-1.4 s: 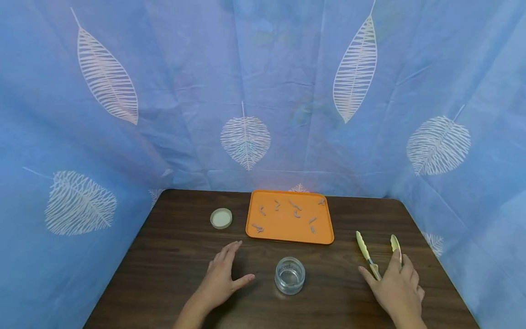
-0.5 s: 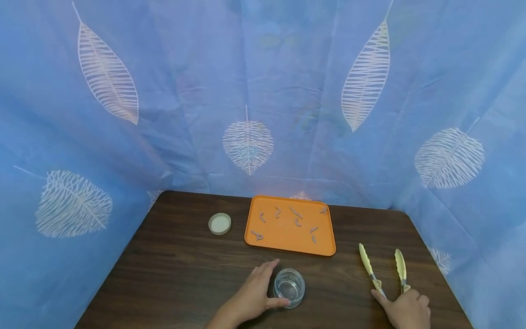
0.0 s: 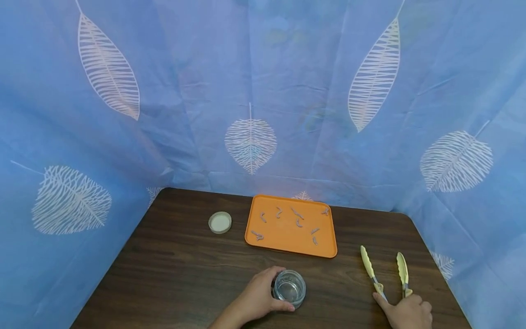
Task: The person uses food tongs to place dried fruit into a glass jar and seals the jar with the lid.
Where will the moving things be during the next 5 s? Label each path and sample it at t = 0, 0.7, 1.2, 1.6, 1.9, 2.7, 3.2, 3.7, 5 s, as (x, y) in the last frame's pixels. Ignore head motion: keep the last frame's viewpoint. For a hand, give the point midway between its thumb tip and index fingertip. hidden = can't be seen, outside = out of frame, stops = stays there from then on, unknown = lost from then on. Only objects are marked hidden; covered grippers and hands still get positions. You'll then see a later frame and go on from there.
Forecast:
yellow-tipped metal tongs: (390, 284) (387, 282) (382, 275) (365, 266) (351, 262) (338, 258) (339, 259) (339, 260) (337, 287)
right hand: (399, 304) (398, 302) (390, 288) (375, 273) (361, 268) (349, 269) (349, 268) (349, 268) (346, 295)

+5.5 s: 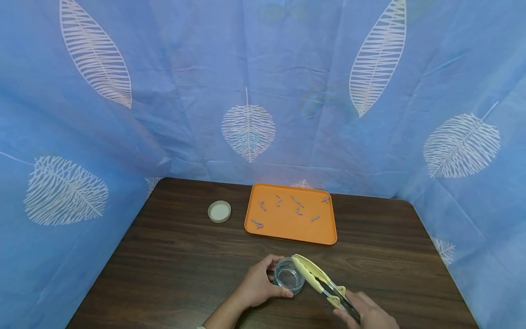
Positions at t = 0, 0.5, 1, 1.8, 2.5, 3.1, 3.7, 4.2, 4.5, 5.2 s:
yellow-tipped metal tongs: (332, 292) (331, 294) (332, 290) (338, 257) (310, 237) (291, 235) (287, 232) (288, 234) (289, 235) (300, 241)
right hand: (341, 301) (342, 303) (345, 298) (351, 266) (324, 243) (302, 239) (295, 235) (296, 237) (298, 239) (310, 246)

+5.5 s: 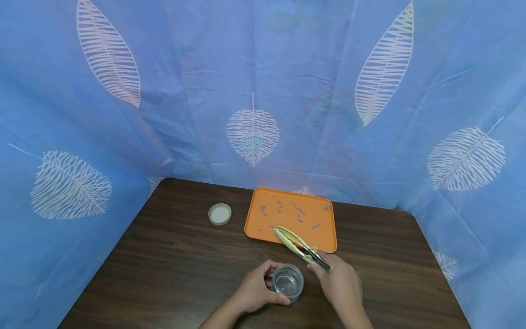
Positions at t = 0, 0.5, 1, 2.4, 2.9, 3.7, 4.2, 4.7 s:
yellow-tipped metal tongs: (307, 253) (319, 273) (327, 292) (340, 274) (344, 254) (335, 245) stops
small dried fruit strip: (272, 227) (280, 242) (283, 259) hidden hidden hidden hidden hidden
right hand: (319, 259) (331, 278) (340, 299) (359, 287) (357, 264) (346, 253) stops

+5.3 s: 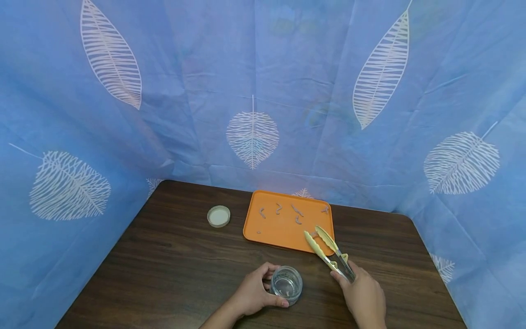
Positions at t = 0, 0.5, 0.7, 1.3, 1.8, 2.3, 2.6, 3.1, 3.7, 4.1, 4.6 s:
yellow-tipped metal tongs: (335, 260) (333, 276) (330, 287) (326, 302) (341, 278) (346, 245) (342, 234) (340, 226) stops
small dried fruit strip: (314, 237) (305, 246) (299, 254) hidden hidden hidden hidden hidden hidden hidden hidden
right hand: (347, 268) (346, 287) (345, 296) (339, 308) (355, 289) (356, 252) (352, 241) (349, 233) stops

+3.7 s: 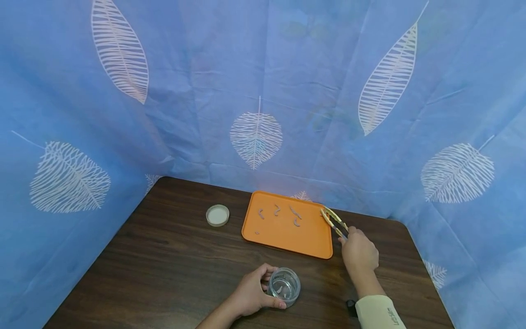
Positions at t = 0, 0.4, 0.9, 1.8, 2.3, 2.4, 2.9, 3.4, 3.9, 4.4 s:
yellow-tipped metal tongs: (341, 230) (341, 231) (340, 228) (340, 238) (337, 257) (336, 262) (332, 285) (329, 303) (337, 284) (328, 260)
small dried fruit strip: (323, 213) hidden hidden hidden hidden hidden (297, 259) hidden hidden hidden
right hand: (350, 237) (351, 238) (349, 237) (349, 245) (346, 264) (346, 270) (345, 295) (339, 312) (346, 291) (338, 266)

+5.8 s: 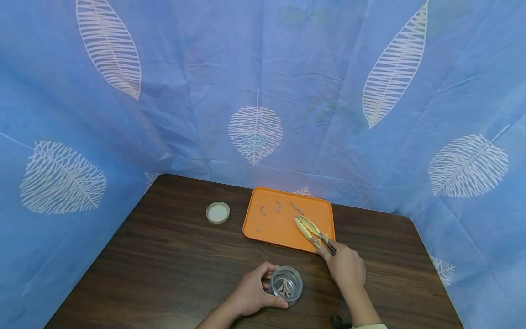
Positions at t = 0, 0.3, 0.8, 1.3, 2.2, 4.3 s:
yellow-tipped metal tongs: (320, 240) (321, 241) (323, 243) (323, 248) (324, 267) hidden
right hand: (329, 246) (330, 248) (333, 250) (334, 257) (335, 276) unknown

